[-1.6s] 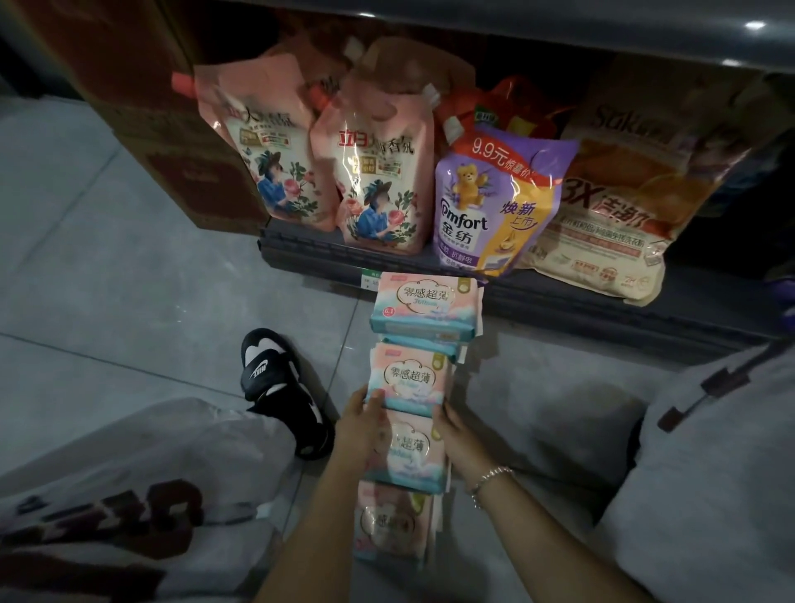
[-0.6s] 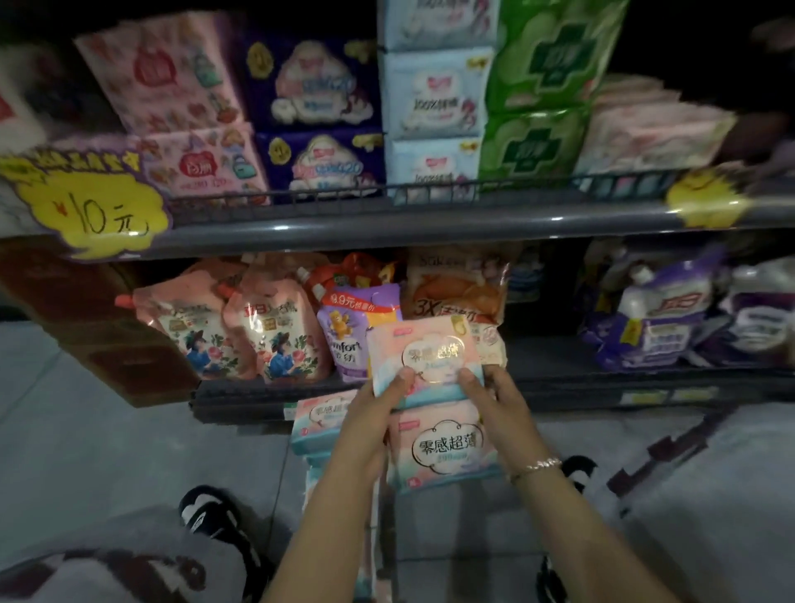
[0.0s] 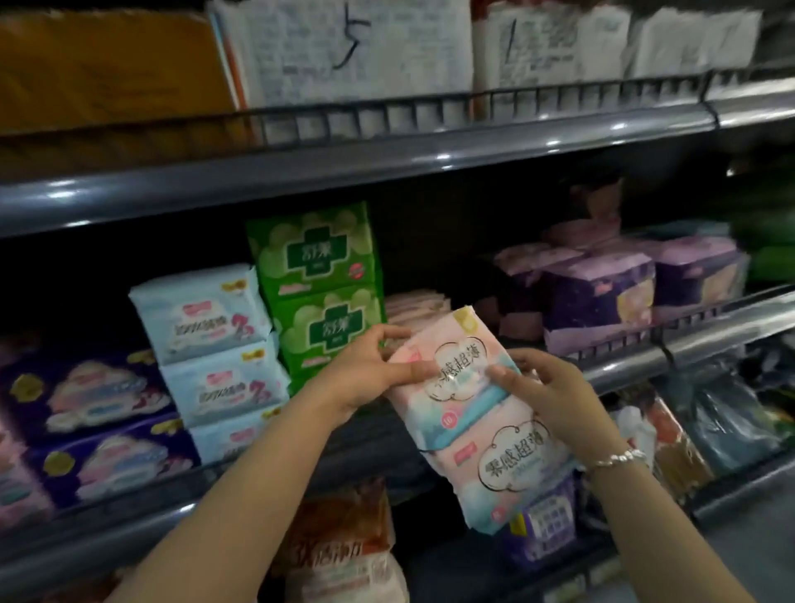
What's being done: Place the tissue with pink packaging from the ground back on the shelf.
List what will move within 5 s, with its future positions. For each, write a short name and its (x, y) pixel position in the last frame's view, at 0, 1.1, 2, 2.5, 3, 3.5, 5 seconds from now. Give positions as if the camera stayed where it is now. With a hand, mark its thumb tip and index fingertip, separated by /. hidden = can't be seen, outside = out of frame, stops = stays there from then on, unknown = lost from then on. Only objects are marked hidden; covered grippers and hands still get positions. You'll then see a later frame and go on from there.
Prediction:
pink and blue tissue pack: (450, 375) (472, 277) hidden hidden hidden hidden hidden
pink and blue tissue pack: (504, 460) (508, 311) (506, 316) (476, 304) (475, 311) (486, 308) hidden
left hand: (444, 370)/(418, 340) (469, 288)/(476, 245) (510, 289)/(520, 282) (484, 304)/(475, 288) (476, 313)/(474, 268) (500, 276)/(487, 259) outside
right hand: (489, 369)/(487, 364) (520, 285)/(522, 287) (523, 288)/(540, 288) (500, 317)/(508, 295) (494, 343)/(508, 333) (510, 317)/(509, 297) outside

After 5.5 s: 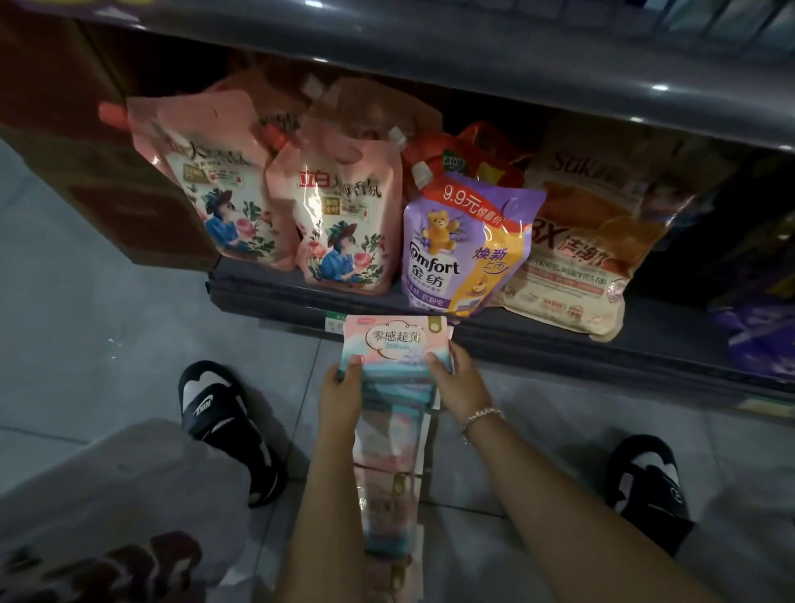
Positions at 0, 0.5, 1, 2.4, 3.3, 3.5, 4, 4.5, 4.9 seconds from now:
pink and blue tissue pack: (395, 347) (425, 375) (417, 468) (391, 458) (620, 386) (727, 353) outside outside outside
pink and blue tissue pack: hidden hidden hidden hidden (511, 405) (608, 372) outside outside outside
pink and blue tissue pack: (388, 504) (388, 504) (375, 519) (372, 532) (551, 517) (660, 509) outside outside outside
left hand: (355, 356)/(359, 366) (378, 369)/(372, 373) (348, 439)/(373, 456) (304, 417)/(365, 447) (497, 375)/(493, 389) (582, 344)/(579, 357) outside outside outside
right hand: (426, 357)/(433, 344) (444, 386)/(446, 384) (438, 473)/(420, 479) (410, 465)/(393, 493) (660, 417)/(601, 427) (757, 399)/(676, 397) outside outside outside

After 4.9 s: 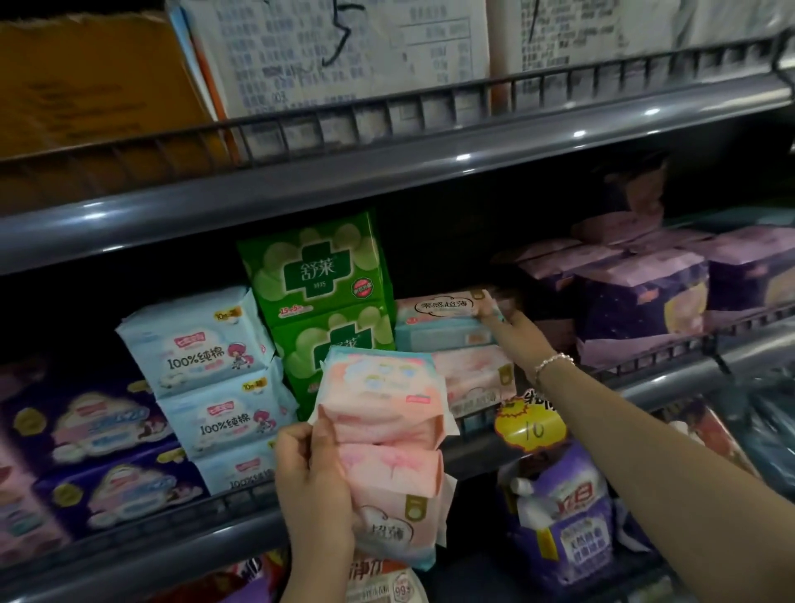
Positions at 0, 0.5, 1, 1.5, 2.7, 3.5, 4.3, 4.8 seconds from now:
pink and blue tissue pack: (447, 318) (460, 301) (433, 302) stops
pink and blue tissue pack: (383, 395) (388, 391) (438, 367) (557, 303) (540, 334) (537, 331) (545, 321) (520, 326)
pink and blue tissue pack: (391, 504) (400, 506) (464, 481) (591, 415) (593, 430) (570, 421) (618, 387) (592, 381)
left hand: (313, 416)/(324, 436) (318, 411)/(329, 432) (364, 386)/(376, 405) (475, 312)/(473, 327) (515, 350)/(463, 288) (524, 364)/(493, 309) (522, 316)/(521, 291) (497, 330)/(497, 291)
right hand: (477, 305)/(492, 323) (494, 305)/(509, 316) (493, 346)/(481, 358) (565, 373)/(605, 310) (581, 380)/(570, 332) (539, 372)/(550, 331) (602, 357)/(614, 343) (582, 356)/(592, 342)

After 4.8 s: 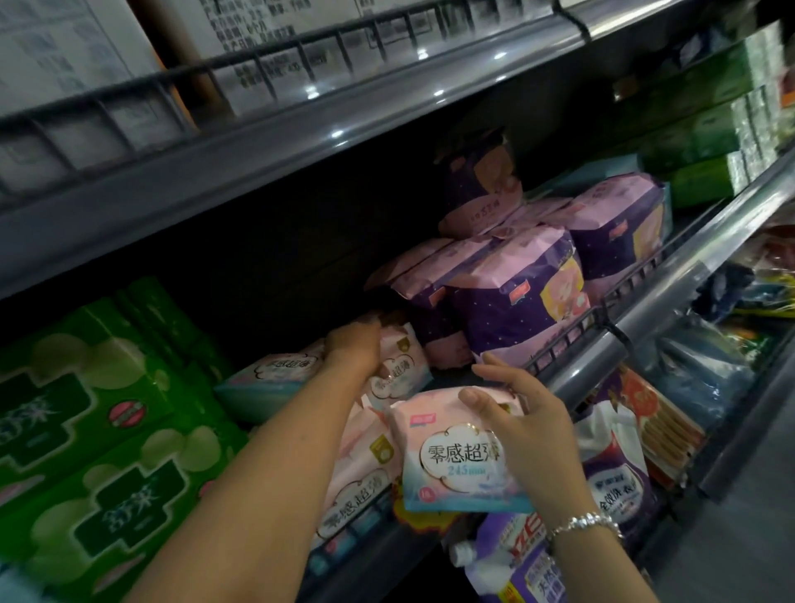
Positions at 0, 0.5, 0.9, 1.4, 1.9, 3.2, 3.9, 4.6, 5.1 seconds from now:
pink and blue tissue pack: (270, 382) (270, 382) (270, 382) (270, 382) (291, 390) (363, 322) (448, 350) (430, 407) outside
pink and blue tissue pack: (462, 451) (465, 446) (460, 379) (419, 377) (405, 370) stops
left hand: (384, 370)/(375, 322) (424, 323)/(421, 313) (455, 382)/(456, 340) (418, 373)/(405, 325) (343, 331)/(323, 313) (409, 288)/(380, 273) (451, 363)/(434, 290) (393, 418)/(387, 373) outside
right hand: (460, 397)/(469, 372) (468, 391)/(476, 364) (489, 369)/(525, 318) (442, 413)/(447, 371) (405, 425)/(404, 385) (406, 407)/(419, 362) (472, 385)/(495, 352) (426, 435)/(434, 385) outside

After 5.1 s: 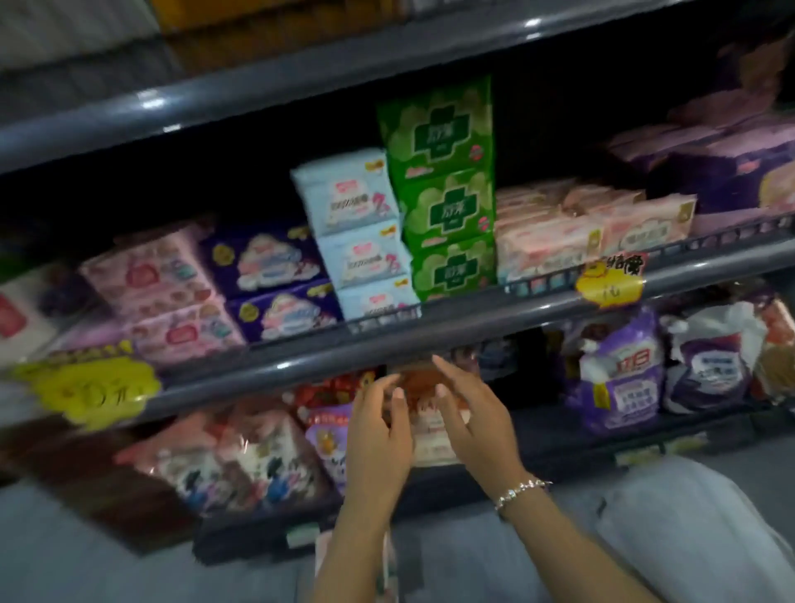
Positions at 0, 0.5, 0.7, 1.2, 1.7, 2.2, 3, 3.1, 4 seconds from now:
pink and blue tissue pack: (647, 224) (647, 224) (647, 224) (647, 224) (647, 224) (647, 224) (646, 206) stops
pink and blue tissue pack: hidden (335, 571) (335, 571) (341, 568) (368, 523) (555, 315) (620, 168) (620, 164) (626, 189)
left hand: (397, 386)/(400, 373) (320, 590)/(327, 577) outside (325, 586)/(327, 591) (368, 538)/(356, 520) (551, 310)/(530, 293) (626, 227)/(611, 214) (630, 224)/(616, 213) (633, 236)/(610, 215)
right hand: (437, 388)/(428, 361) (351, 591)/(347, 558) outside/(355, 587) (360, 589)/(363, 576) (380, 524)/(404, 508) (566, 328)/(580, 294) (626, 171)/(615, 144) (631, 167)/(619, 136) (635, 203)/(624, 185)

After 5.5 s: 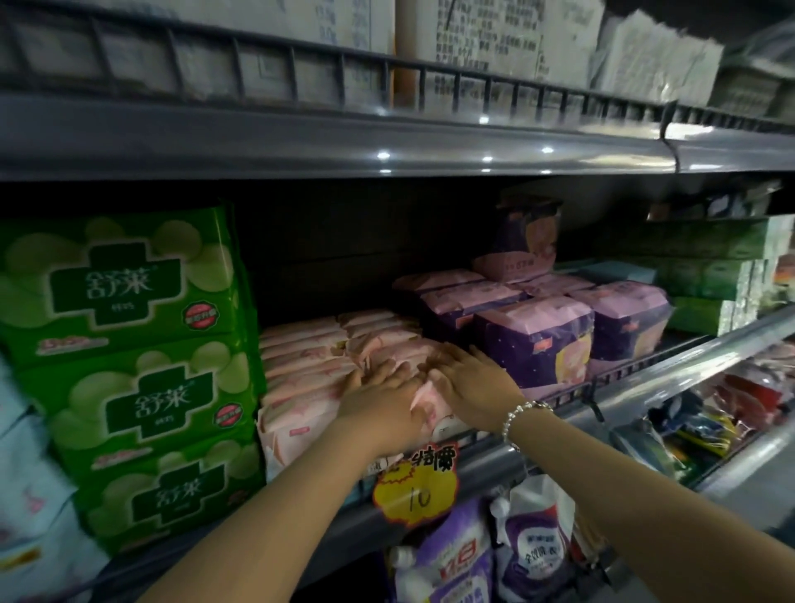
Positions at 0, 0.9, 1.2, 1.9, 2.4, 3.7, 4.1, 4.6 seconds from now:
pink and blue tissue pack: (437, 408) (433, 566) (433, 566) (433, 566) (433, 566) (433, 566) (433, 566) hidden
pink and blue tissue pack: (407, 357) (399, 469) (399, 469) (399, 469) (399, 469) (399, 469) (399, 469) hidden
left hand: (429, 399)/(424, 361) outside unknown
right hand: (430, 368)/(419, 359) outside outside unknown

